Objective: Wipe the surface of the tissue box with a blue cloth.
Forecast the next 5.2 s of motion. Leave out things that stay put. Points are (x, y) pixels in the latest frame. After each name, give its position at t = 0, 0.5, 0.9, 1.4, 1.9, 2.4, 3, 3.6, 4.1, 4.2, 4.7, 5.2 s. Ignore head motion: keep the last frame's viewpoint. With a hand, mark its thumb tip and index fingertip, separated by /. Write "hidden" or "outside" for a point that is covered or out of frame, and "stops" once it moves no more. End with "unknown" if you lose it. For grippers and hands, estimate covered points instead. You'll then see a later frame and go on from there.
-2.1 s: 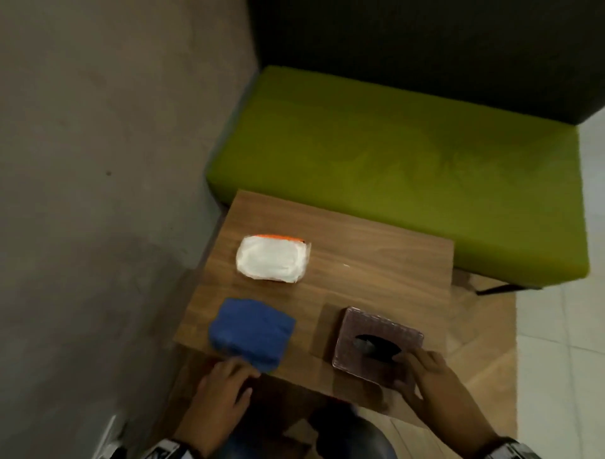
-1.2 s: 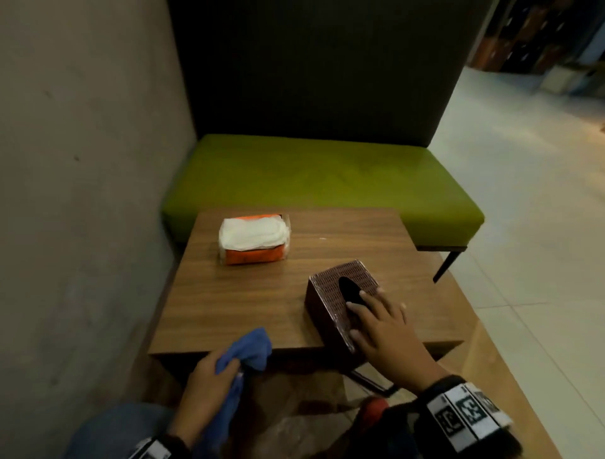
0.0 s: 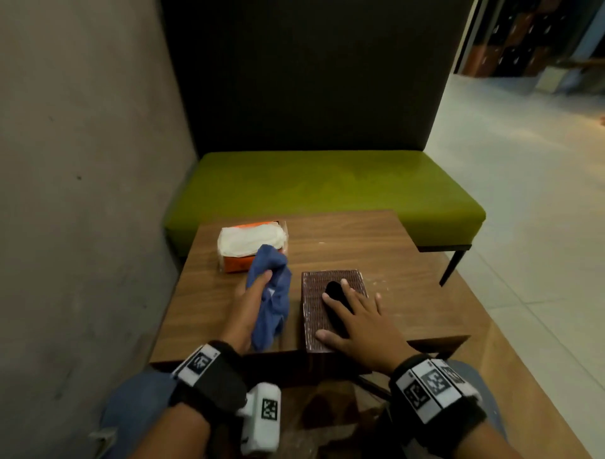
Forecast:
blue cloth: (270, 295) (287, 317) (305, 321) (300, 333) (294, 337) (298, 336) (292, 340) (284, 336) (285, 347) (284, 320) (284, 315) (281, 330)
brown woven tissue box: (334, 310) (334, 316) (332, 313) (334, 315) (333, 314) (334, 311) (335, 312) (325, 318) (323, 316) (323, 317) (325, 314) (325, 311)
left hand: (274, 272)/(276, 276) (287, 296)/(289, 306) (261, 283)/(267, 266) (301, 320)/(298, 313) (302, 322)/(296, 317) (301, 322)/(294, 318) (289, 324)/(284, 320) (283, 319)/(273, 316) (285, 327)/(276, 329) (282, 307)/(272, 308) (283, 301)/(273, 301) (281, 313)/(273, 320)
right hand: (312, 331)/(322, 290) (314, 337)/(320, 296) (314, 335)/(322, 293) (313, 336)/(323, 291) (312, 336)/(322, 291) (311, 332)/(322, 289) (315, 322)/(321, 289) (302, 329)/(305, 286) (301, 324)/(306, 285) (301, 324)/(305, 286) (298, 318)/(308, 283) (298, 318)/(309, 283)

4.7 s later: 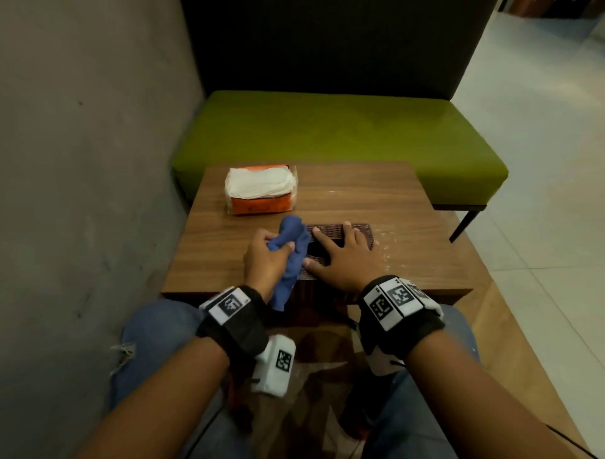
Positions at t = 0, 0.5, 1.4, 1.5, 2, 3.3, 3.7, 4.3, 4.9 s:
blue cloth: (290, 256) (286, 269) (276, 248) (275, 232) (277, 245) (281, 269) (285, 255) (279, 254) (306, 288)
brown woven tissue box: (331, 257) (331, 255) (327, 266) (318, 267) (314, 264) (317, 252) (327, 256) (331, 258) (325, 250)
left hand: (290, 242)/(280, 242) (287, 253)/(279, 259) (277, 239)/(266, 239) (278, 225)/(266, 227) (280, 233)/(269, 238) (283, 258)/(272, 259) (284, 247)/(274, 248) (275, 242)/(266, 248) (316, 284)/(302, 288)
right hand: (304, 259)/(316, 227) (303, 258)/(316, 227) (319, 274)/(325, 234) (307, 279)/(320, 237) (300, 275)/(313, 223) (296, 261)/(324, 222) (298, 268)/(312, 219) (309, 266)/(321, 222) (315, 263)/(321, 222)

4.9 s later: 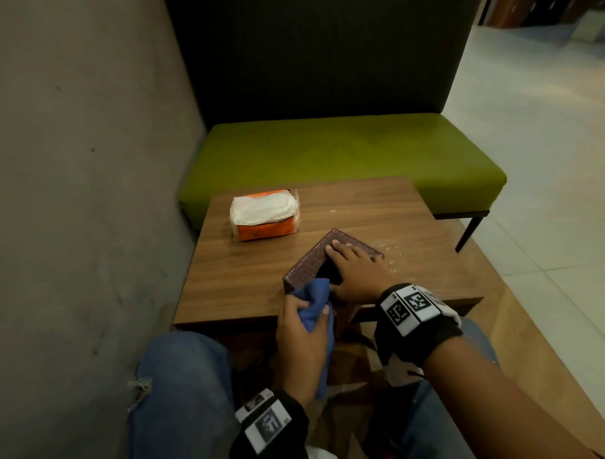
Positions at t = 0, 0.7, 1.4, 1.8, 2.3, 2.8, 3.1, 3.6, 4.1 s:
blue cloth: (316, 310) (313, 299) (310, 267) (313, 277) (293, 263) (292, 257) (282, 257) (328, 257) (337, 246)
brown woven tissue box: (332, 271) (307, 261) (317, 267) stops
left hand: (325, 306)/(312, 310) (314, 301)/(306, 305) (311, 266)/(309, 249) (318, 291)/(325, 263) (287, 278)/(295, 257) (300, 269)/(290, 257) (289, 265)/(280, 235) (334, 266)/(337, 234) (332, 254)/(338, 232)
right hand: (322, 284)/(326, 243) (323, 288)/(347, 250) (318, 310)/(359, 255) (313, 313)/(358, 258) (313, 313)/(358, 255) (313, 312)/(357, 255) (315, 314)/(353, 258) (318, 312)/(348, 255) (318, 309)/(351, 257)

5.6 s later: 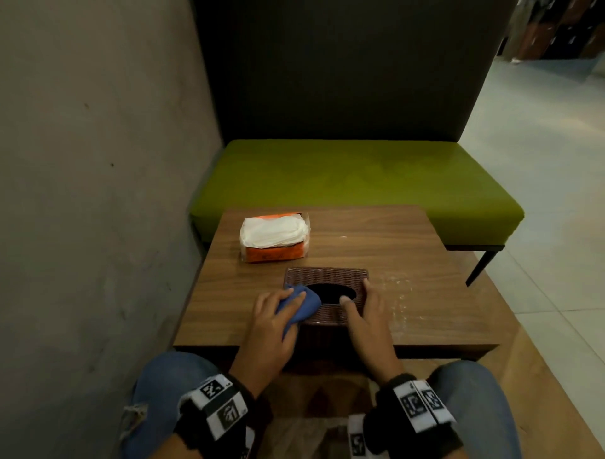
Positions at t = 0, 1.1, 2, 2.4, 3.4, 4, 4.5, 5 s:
blue cloth: (300, 305) (319, 341) (325, 299) (320, 329) (333, 310) (304, 299) (318, 314) (306, 328)
brown woven tissue box: (326, 297) (324, 306) (340, 324) (343, 300) (324, 293) (328, 302) (325, 298) (332, 307)
left hand: (295, 321)/(307, 291) (307, 356)/(330, 332) (331, 298)/(340, 283) (323, 327)/(334, 309) (342, 307)/(335, 302) (319, 299)/(315, 293) (340, 312)/(336, 304) (323, 313)/(307, 313)
right hand: (344, 298)/(361, 277) (353, 280)/(353, 265) (350, 277)/(343, 268) (352, 323)/(389, 277) (324, 342)/(366, 283) (335, 349)/(360, 278) (322, 344)/(367, 284) (362, 309)/(385, 269)

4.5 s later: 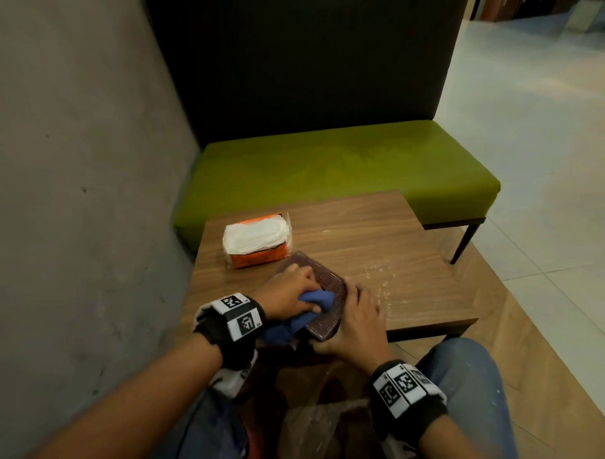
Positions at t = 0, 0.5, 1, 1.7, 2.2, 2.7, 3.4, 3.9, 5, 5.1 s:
blue cloth: (302, 312) (292, 327) (294, 330) (279, 327) (295, 333) (311, 327) (276, 289) (259, 347) (258, 309) (252, 298)
left hand: (323, 308)/(319, 300) (307, 311)/(292, 312) (314, 313)/(294, 314) (306, 319)/(291, 310) (316, 320)/(300, 314) (329, 305)/(317, 306) (295, 275)/(287, 275) (238, 295)/(255, 305) (282, 300)/(254, 239) (252, 263)/(235, 248)
right hand: (309, 340)/(347, 277) (345, 301)/(365, 259) (303, 353)/(326, 275) (312, 352)/(326, 273) (333, 346)/(321, 273) (323, 347)/(337, 270) (322, 341)/(337, 268) (297, 320)/(333, 253) (323, 335)/(340, 261) (326, 336)/(347, 263)

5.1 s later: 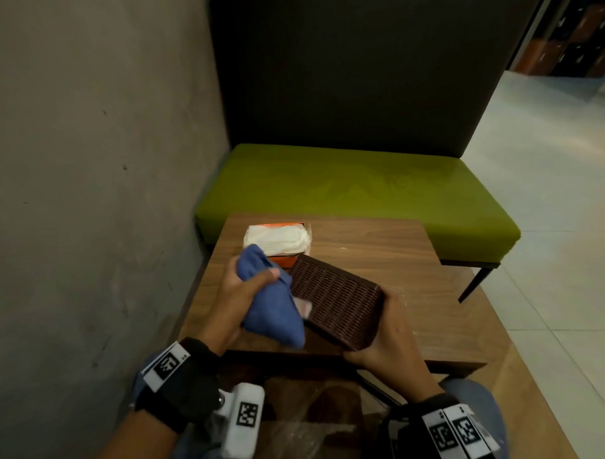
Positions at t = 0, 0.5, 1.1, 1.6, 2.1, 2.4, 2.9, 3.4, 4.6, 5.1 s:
blue cloth: (271, 301) (311, 311) (337, 296) (323, 287) (316, 286) (299, 278) (335, 322) (307, 285) (303, 276) (272, 292)
brown woven tissue box: (332, 302) (334, 305) (311, 295) (320, 313) (320, 317) (318, 312) (310, 298) (319, 317) (313, 323) (323, 318)
left hand: (279, 267)/(262, 249) (342, 349)/(320, 268) (335, 311)/(361, 272) (332, 280)/(335, 272) (325, 284)/(333, 278) (307, 274)/(314, 268) (336, 329)/(351, 310) (314, 289)/(316, 262) (311, 271)/(311, 254) (274, 288)/(278, 272)
right hand: (339, 353)/(370, 284) (327, 351)/(367, 287) (314, 337)/(344, 281) (316, 345)/(347, 284) (316, 355)/(352, 291) (318, 356)/(351, 292) (315, 342)/(344, 290) (315, 366)/(348, 296) (310, 363)/(346, 298) (329, 369)/(361, 297)

